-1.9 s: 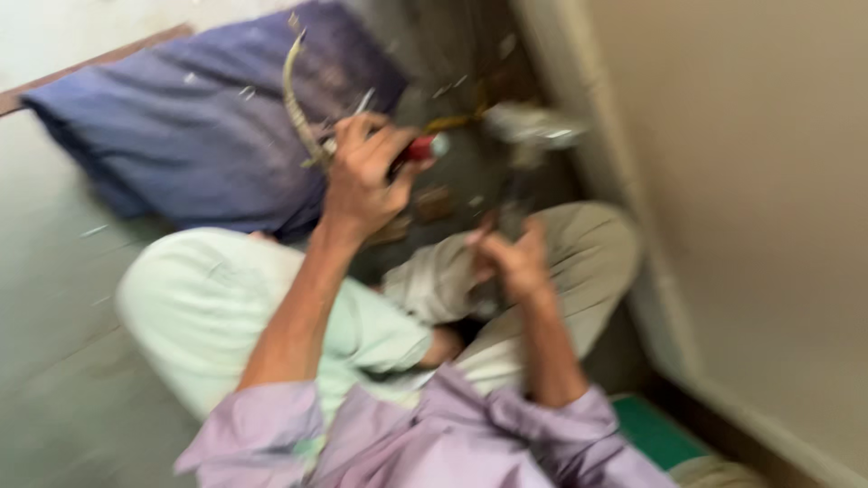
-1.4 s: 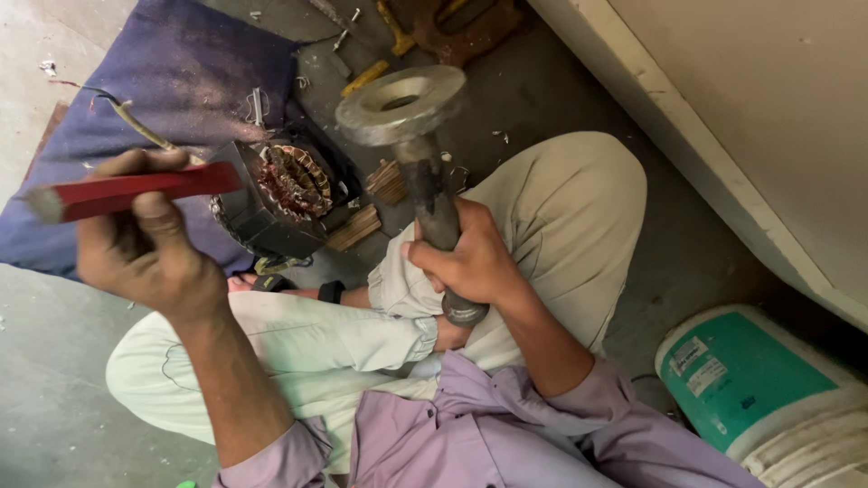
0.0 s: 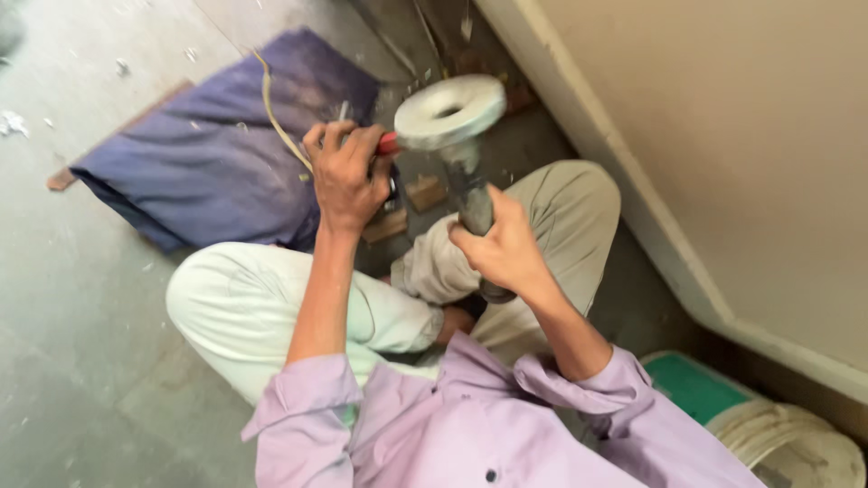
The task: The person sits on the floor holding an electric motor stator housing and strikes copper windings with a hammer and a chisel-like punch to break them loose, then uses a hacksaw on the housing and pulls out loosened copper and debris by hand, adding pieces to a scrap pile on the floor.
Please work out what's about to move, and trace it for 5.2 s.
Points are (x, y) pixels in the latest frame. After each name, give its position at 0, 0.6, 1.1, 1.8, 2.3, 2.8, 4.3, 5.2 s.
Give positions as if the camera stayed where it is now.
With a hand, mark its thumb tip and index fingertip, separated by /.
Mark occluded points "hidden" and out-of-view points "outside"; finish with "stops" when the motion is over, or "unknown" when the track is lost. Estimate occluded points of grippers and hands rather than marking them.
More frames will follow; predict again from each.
red chisel: (380, 144) (382, 129) (380, 131) (392, 126) (387, 125) (387, 131) (260, 116) (279, 180)
flanged steel shaft hammer: (471, 183) (404, 247) (789, 278) (485, 293) (673, 241) (669, 203) (524, 128) (513, 140)
motor stator with copper windings: (346, 176) (346, 176) (346, 176) (346, 176) (346, 176) (346, 176) (346, 176) (337, 193)
left hand: (389, 152)/(382, 130) (384, 138)/(381, 119) (400, 137)/(379, 123) (403, 135)/(388, 119) (398, 135)/(384, 119) (393, 143)/(381, 124) (259, 104)/(253, 105) (318, 181)/(284, 195)
right hand: (455, 231)/(461, 219) (462, 241)/(472, 235) (709, 176)/(773, 167) (526, 187)/(532, 202) (565, 168)/(567, 172) (590, 158)/(581, 146) (464, 224)/(476, 221) (457, 221)/(461, 216)

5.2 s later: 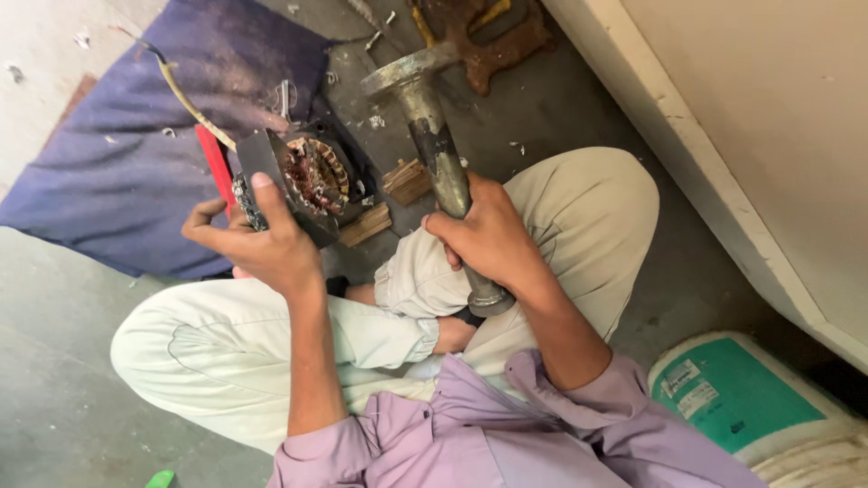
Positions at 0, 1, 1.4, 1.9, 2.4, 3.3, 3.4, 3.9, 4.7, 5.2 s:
flanged steel shaft hammer: (443, 169) (390, 200) (389, 211) (328, 205) (235, 171) stops
motor stator with copper windings: (290, 183) (305, 175) (308, 165) (315, 155) (321, 154) (317, 151) (318, 154) (308, 133) (308, 146) (299, 145)
thin hacksaw blade: hidden hidden hidden (385, 44) outside (328, 199) (274, 167) (297, 147) (338, 232) (290, 141)
left hand: (255, 181)/(224, 200) (228, 179)/(253, 161) (217, 173)/(250, 170) (230, 163)/(257, 160) (241, 156)/(267, 159) (241, 152)/(254, 158) (246, 154)/(260, 168) (237, 158)/(245, 162) (219, 148)/(242, 167) (229, 151)/(262, 162)
right hand: (428, 219)/(435, 210) (437, 191)/(451, 183) (436, 188)/(448, 178) (405, 172)/(405, 124) (431, 55)/(435, 14) (387, 242)/(377, 202) (375, 241)/(350, 198) (405, 250)/(358, 201) (442, 317)/(395, 286) (363, 218)/(341, 163)

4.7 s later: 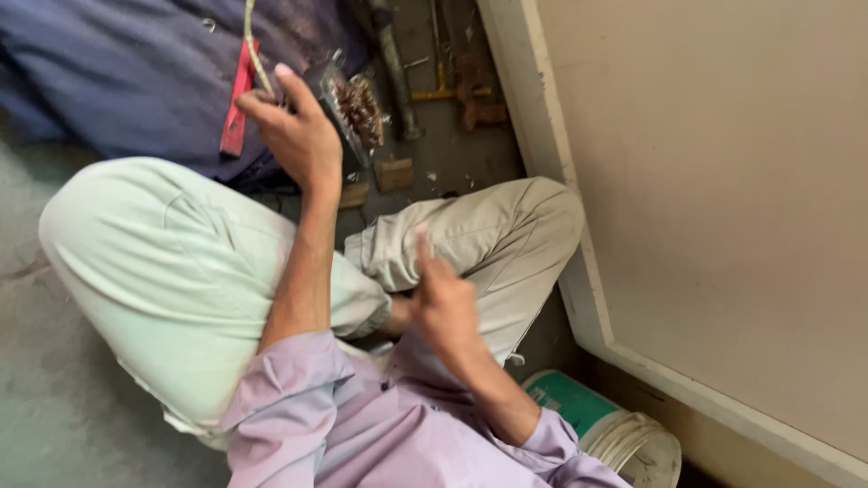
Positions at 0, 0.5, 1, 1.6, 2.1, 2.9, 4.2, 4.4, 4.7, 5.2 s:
motor stator with copper windings: (339, 114) (338, 107) (341, 111) (338, 107) (351, 117) (351, 113) (346, 110) (345, 111) (348, 114) (292, 110)
thin hacksaw blade: (389, 169) (346, 97) (390, 184) (350, 98) (417, 143) (453, 176) (360, 110) (361, 117) (421, 162) (493, 189)
left hand: (280, 70)/(271, 100) (300, 74)/(298, 104) (290, 74)/(270, 85) (297, 70)/(283, 104) (293, 73)/(285, 101) (297, 71)/(283, 88) (295, 73)/(291, 108) (294, 75)/(288, 110) (296, 74)/(285, 96) (345, 165)/(351, 99)
right hand: (427, 280)/(427, 223) (356, 193)/(371, 136) (428, 284)/(417, 230) (364, 196)/(375, 137) (434, 250)/(439, 188) (464, 304)/(469, 243) (380, 191)/(383, 145) (382, 212)/(385, 159) (472, 295)/(469, 285) (501, 287)/(491, 276)

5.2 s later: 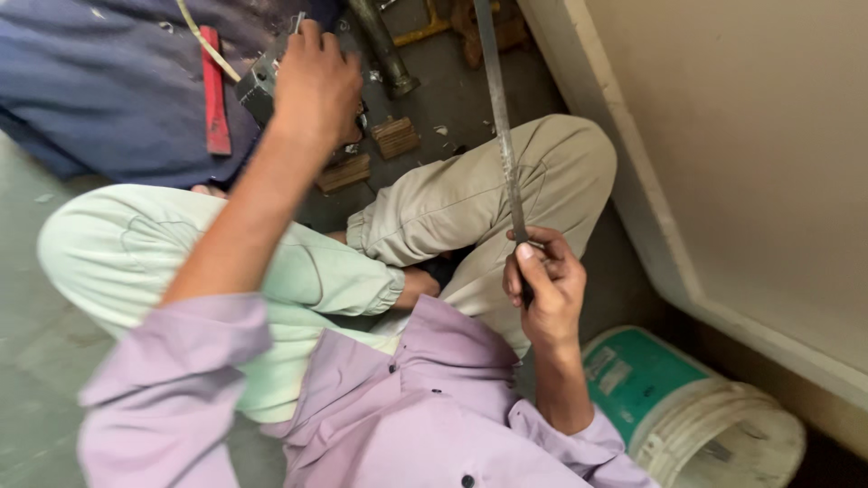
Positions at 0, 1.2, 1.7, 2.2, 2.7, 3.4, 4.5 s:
motor stator with copper windings: (287, 87) (281, 107) (309, 96) (252, 101) (252, 96) (302, 82) (293, 86)
thin hacksaw blade: (503, 136) (331, 73) (351, 77) (344, 67) (341, 63) hidden hidden
wooden-handled hand saw: (481, 24) (481, 24) (481, 24) (481, 24) (481, 24) outside outside
left hand: (355, 132)/(346, 58) (201, 88)/(191, 66) (287, 86)/(266, 57) (128, 70)/(144, 66) (145, 67)/(156, 61) (234, 62)/(201, 62) (284, 138)/(237, 66)
right hand: (526, 250)/(517, 237) (354, 147)/(350, 132) (362, 148)/(364, 127) (370, 143)/(370, 123) (373, 136)/(374, 110) (447, 36)/outside outside

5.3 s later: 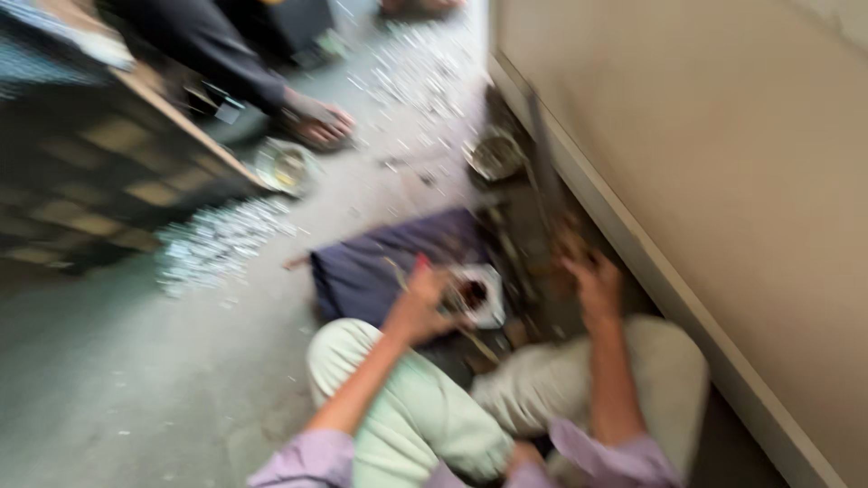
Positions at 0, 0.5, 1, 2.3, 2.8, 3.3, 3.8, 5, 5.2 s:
motor stator with copper windings: (469, 296) (473, 303) (476, 305) (466, 303) (449, 303) (470, 292) (474, 295) (474, 284) (464, 291)
wooden-handled hand saw: (553, 203) (575, 243) (573, 251) (741, 268) (676, 266) (596, 261) (533, 273) (487, 278) (457, 260)
left hand: (466, 325)/(458, 276) (473, 296)/(458, 249) (461, 341)/(479, 275) (472, 290)/(438, 316) (427, 270)/(438, 309) (426, 275)/(459, 289) (483, 309)/(444, 268) (470, 273)/(446, 254) (454, 267)/(419, 248)
right hand: (567, 262)/(571, 244) (553, 294)/(552, 278) (509, 301)/(509, 290) (543, 347)/(531, 328) (512, 352)/(499, 345) (517, 386)/(504, 370) (513, 378)/(500, 371) (512, 330)/(510, 315) (495, 308)/(500, 323)

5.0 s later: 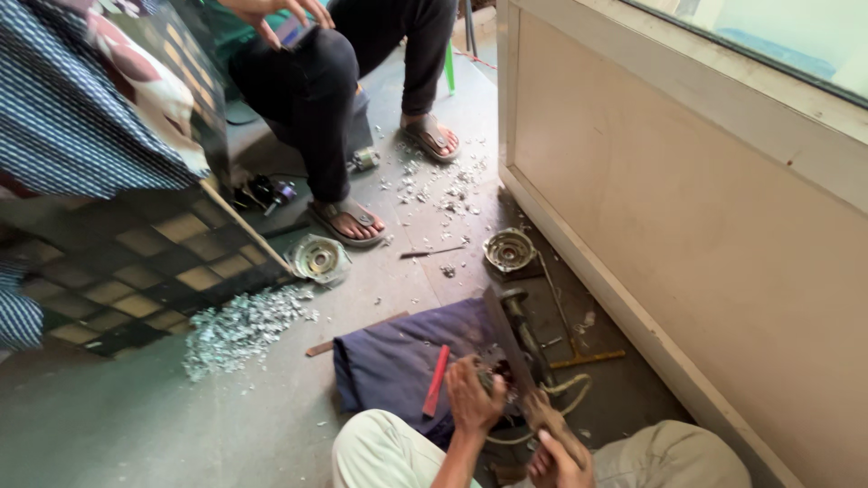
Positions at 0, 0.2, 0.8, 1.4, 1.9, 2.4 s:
wooden-handled hand saw: (523, 380) (503, 370) (522, 383) (530, 440) (548, 453) (540, 365)
left hand: (498, 371)/(473, 351) (481, 364)/(446, 344) (494, 381)/(474, 366) (488, 380)/(465, 368) (487, 377)/(468, 367) (492, 385)/(468, 367)
right hand: (541, 435)/(538, 418) (525, 411)/(530, 427) (559, 469)/(562, 484) outside outside (590, 445)/(587, 457)

